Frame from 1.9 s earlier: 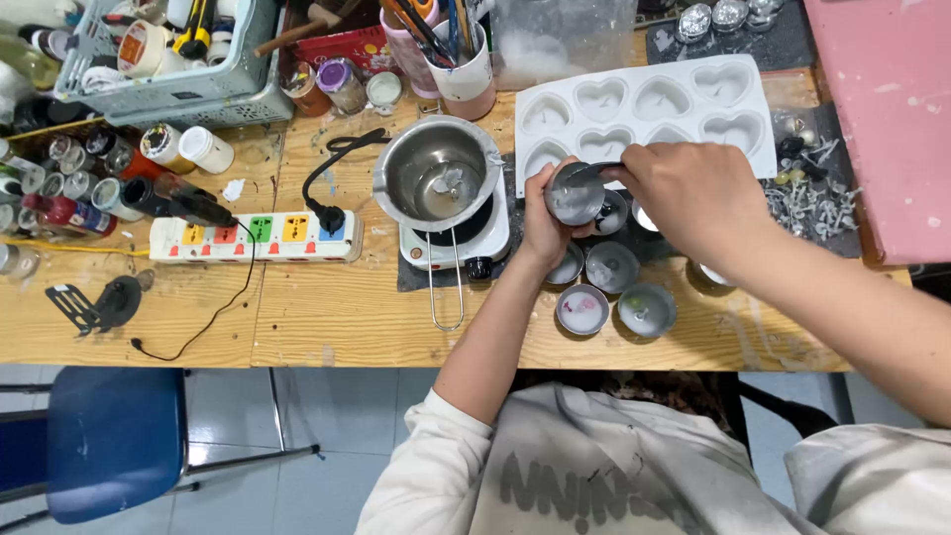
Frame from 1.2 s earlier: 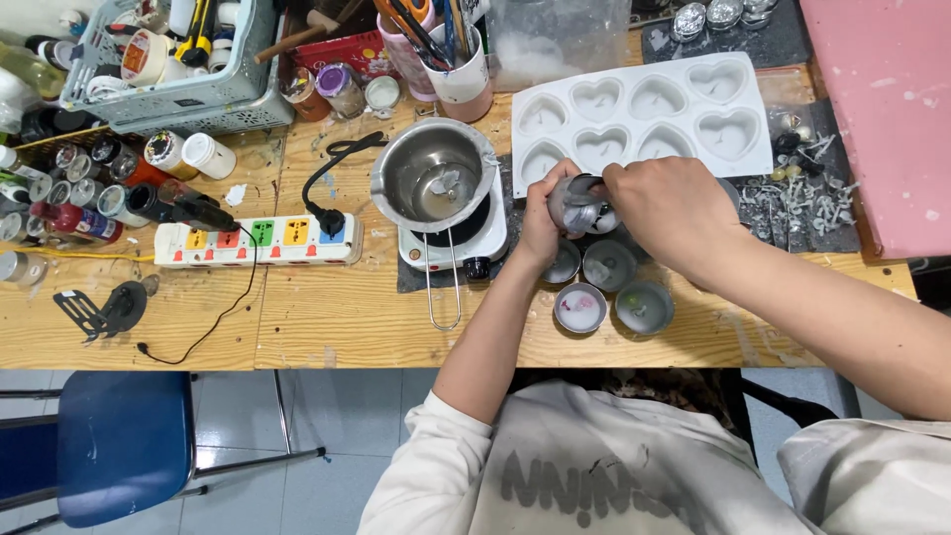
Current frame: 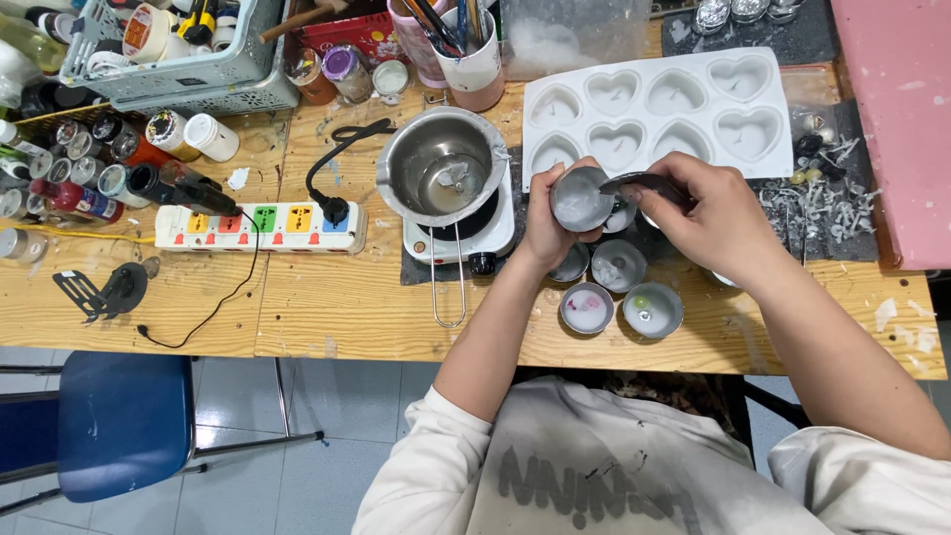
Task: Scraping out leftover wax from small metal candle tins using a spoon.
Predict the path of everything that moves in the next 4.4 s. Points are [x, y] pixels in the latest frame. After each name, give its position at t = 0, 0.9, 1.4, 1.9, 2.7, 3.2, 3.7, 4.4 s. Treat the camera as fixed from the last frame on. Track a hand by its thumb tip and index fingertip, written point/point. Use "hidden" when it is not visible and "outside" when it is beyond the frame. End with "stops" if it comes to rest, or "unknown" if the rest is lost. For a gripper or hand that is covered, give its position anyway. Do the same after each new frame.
small metal candle tin: [581, 199] [573, 173] [575, 172] [576, 165] [606, 154] [598, 158] stops
metal spoon: [642, 183] [599, 258] [559, 283] [577, 279] [732, 155] [701, 174] [700, 175] [691, 193]
left hand: [558, 163]/[591, 188] [529, 153]/[573, 155] [537, 152]/[577, 171] [538, 153]/[587, 176] [653, 199]/[629, 128] [644, 194]/[646, 155] [649, 197]/[657, 175] [650, 196]/[651, 182]
right hand: [636, 199]/[647, 186] [615, 262]/[599, 235] [577, 275]/[568, 268] [599, 278]/[575, 264] [697, 175]/[693, 176] [656, 194]/[654, 173] [670, 192]/[667, 174] [674, 208]/[662, 177]

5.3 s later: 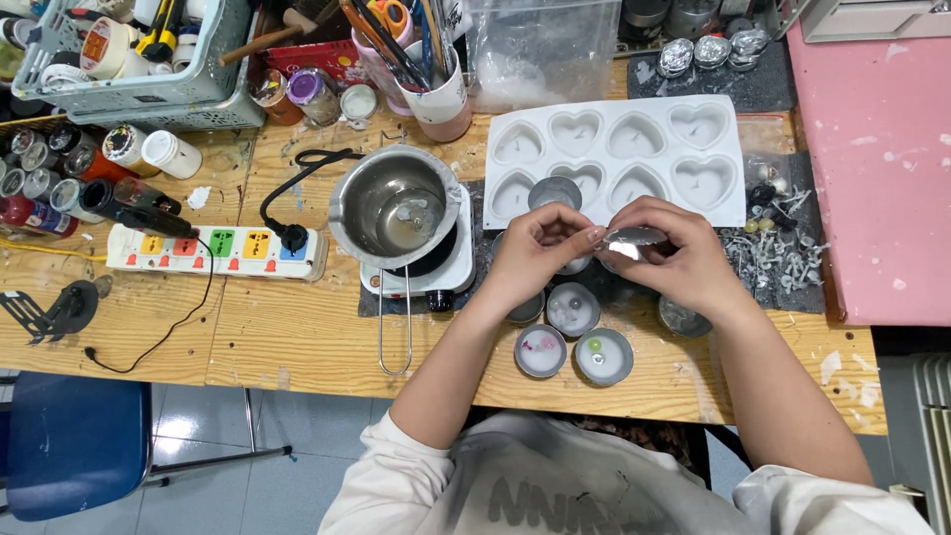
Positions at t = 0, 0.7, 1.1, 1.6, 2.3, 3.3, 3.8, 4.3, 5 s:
metal spoon: [636, 238] [652, 225] [666, 226] [686, 210] [696, 198] [663, 224] stops
small candle wick with metal tab: [602, 238] [612, 252] [613, 248] [632, 231] [636, 215] [612, 235] [617, 236] [612, 237] [606, 224]
left hand: [594, 237]/[592, 232] [605, 264]/[614, 244] [602, 259]/[605, 241] [549, 241]/[553, 217] [615, 240]/[606, 195] [612, 248]/[603, 243] [608, 243]/[615, 244] [605, 244]/[608, 251] [607, 241]/[596, 233]
right hand: [609, 264]/[612, 238] [625, 253]/[615, 242] [637, 253]/[627, 239] [651, 230]/[643, 220] [656, 221]/[654, 214] [629, 241]/[623, 230] [626, 239]/[627, 232] [621, 240]/[622, 229] [620, 233]/[618, 223]

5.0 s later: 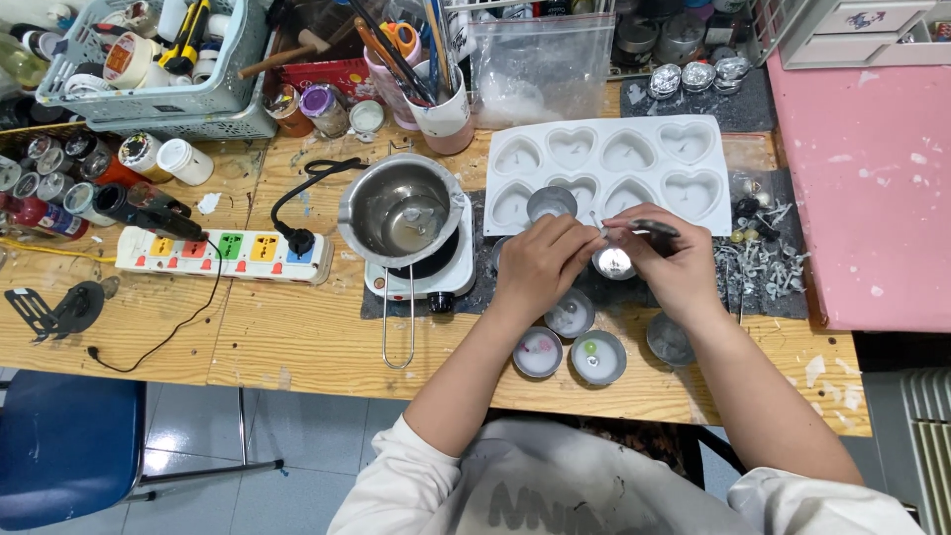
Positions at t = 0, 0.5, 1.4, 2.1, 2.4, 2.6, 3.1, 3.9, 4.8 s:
left hand: [601, 243]/[591, 235] [604, 251]/[597, 201] [604, 252]/[597, 216] [593, 243]/[592, 215] [594, 238]/[589, 217] [593, 236]/[590, 215] [594, 236]/[587, 219] [599, 239]/[597, 219] [592, 243]/[594, 231]

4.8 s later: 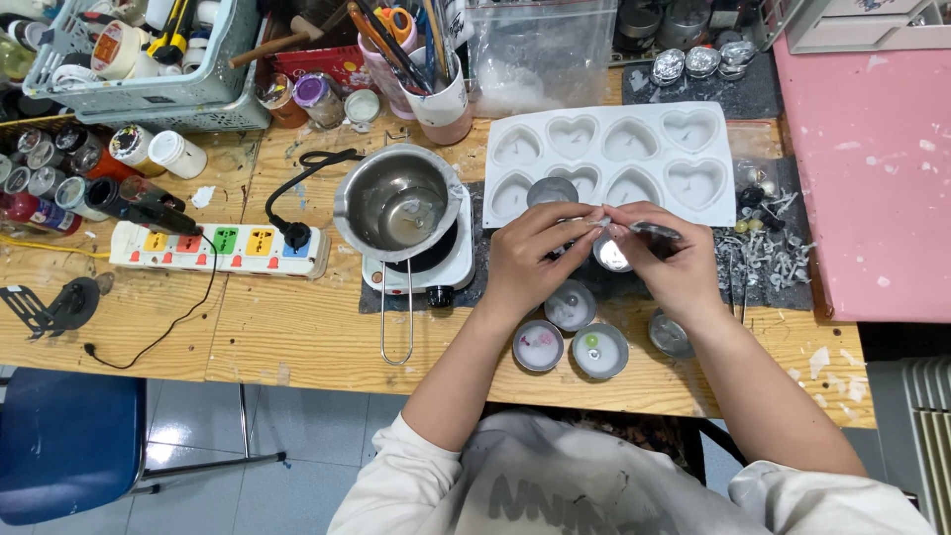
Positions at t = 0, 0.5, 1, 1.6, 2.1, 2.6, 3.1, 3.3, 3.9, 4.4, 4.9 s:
metal spoon: [655, 233] [647, 234] [634, 238] [650, 236] [669, 216] [660, 236] [664, 248] [666, 249] [657, 260] [674, 252] [666, 242]
small candle wick with metal tab: [603, 220] [598, 223] [587, 219] [587, 224] [603, 223] [606, 228] [613, 233] [615, 235] [608, 246] [614, 250] [608, 242]
left hand: [595, 234]/[597, 221] [597, 234]/[589, 217] [590, 229]/[584, 205] [588, 235]/[583, 212] [595, 238]/[596, 217] [590, 240]/[604, 222] [600, 240]/[601, 222] [599, 240]/[600, 223] [603, 248]/[596, 266] [600, 240]/[595, 273] [593, 236]/[588, 268]
right hand: [613, 235]/[609, 218] [610, 244]/[607, 225] [605, 245]/[594, 218] [603, 238]/[601, 221] [615, 228]/[609, 216] [615, 237]/[613, 222] [620, 251]/[619, 231] [621, 253]/[623, 234] [618, 265]/[613, 240] [618, 259]/[623, 246] [619, 255]/[618, 236]

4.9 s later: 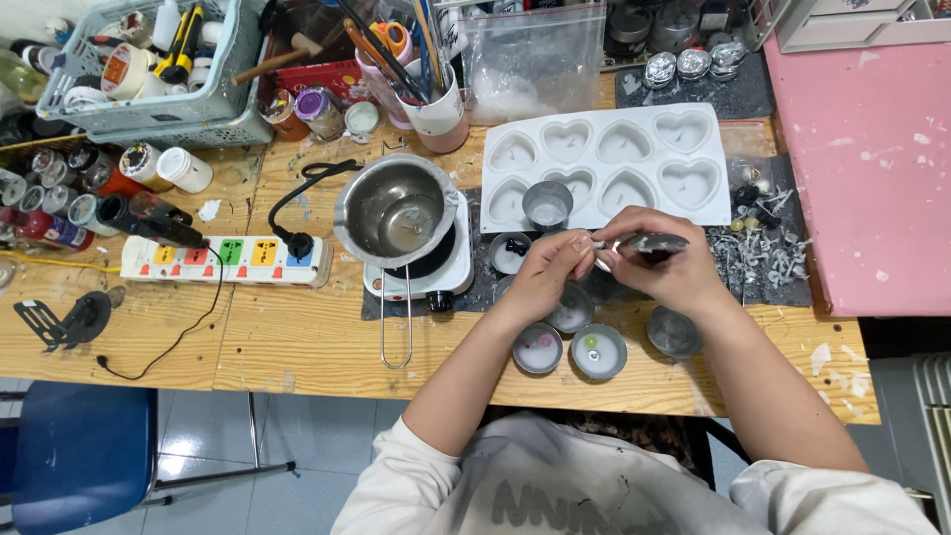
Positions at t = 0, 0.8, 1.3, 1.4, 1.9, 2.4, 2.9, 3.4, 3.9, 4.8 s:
metal spoon: [655, 244] [666, 251] [675, 220] [674, 217] [634, 236] [653, 246] [675, 215] [667, 209] [668, 209] [775, 191]
small candle wick with metal tab: [599, 245] [596, 256] [602, 255] [603, 256] [600, 250] [599, 266] [605, 237] [611, 228] [608, 229] hidden
left hand: [584, 239]/[580, 271] [574, 244]/[561, 273] [586, 243]/[569, 260] [587, 245]/[570, 260] [595, 254]/[593, 259] [596, 255]/[582, 262] [581, 228]/[597, 239] [417, 192]/[406, 161] [509, 212]/[513, 176] [575, 229]/[580, 214]
right hand: [610, 257]/[608, 238] [612, 267]/[614, 254] [620, 262]/[623, 250] [621, 264]/[623, 250] [616, 266]/[614, 243] [614, 281]/[629, 265] [625, 263]/[636, 247] [623, 241]/[637, 231] [624, 239]/[633, 234] [770, 215]/[785, 201]

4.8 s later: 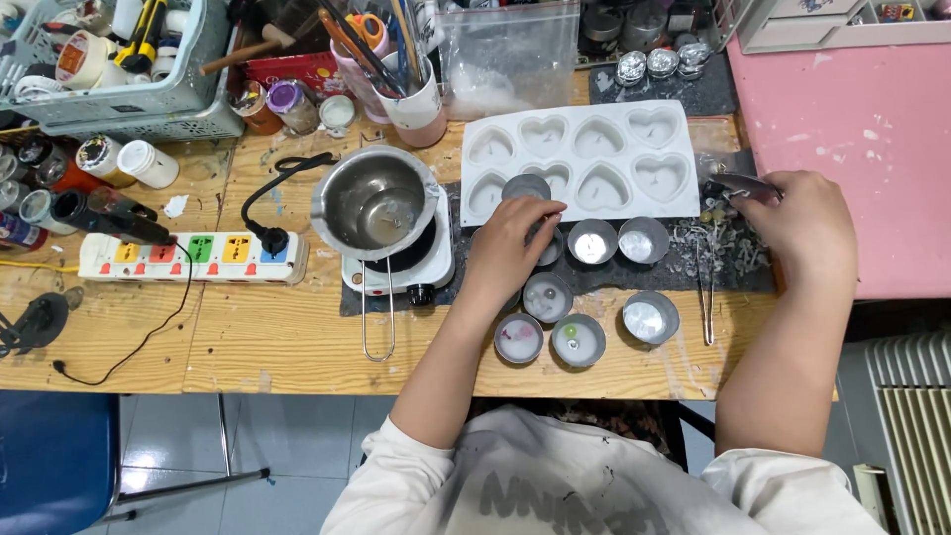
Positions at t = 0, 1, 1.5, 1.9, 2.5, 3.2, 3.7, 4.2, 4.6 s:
small metal candle tin: [526, 192] [525, 197] [541, 219] [538, 216] [520, 236] [521, 236] [521, 225] [532, 231] [542, 225]
metal spoon: [743, 186] [669, 185] [619, 200] [541, 201] [513, 217] [517, 223] [514, 234] [538, 221] [558, 216]
left hand: [557, 221]/[561, 206] [552, 219]/[493, 160] [566, 240]/[526, 190] [556, 245]/[537, 188] [471, 214]/[514, 212] [481, 212]/[517, 208] [487, 195]/[523, 198] [500, 205]/[532, 210] [512, 198]/[542, 201]
right hand: [740, 208]/[753, 195] [653, 207]/[656, 196] [628, 204]/[621, 195] [585, 218]/[578, 204] [559, 232]/[557, 229] [557, 244]/[557, 242] [556, 244]/[556, 242] [565, 242]/[567, 237] [552, 230]/[562, 246]

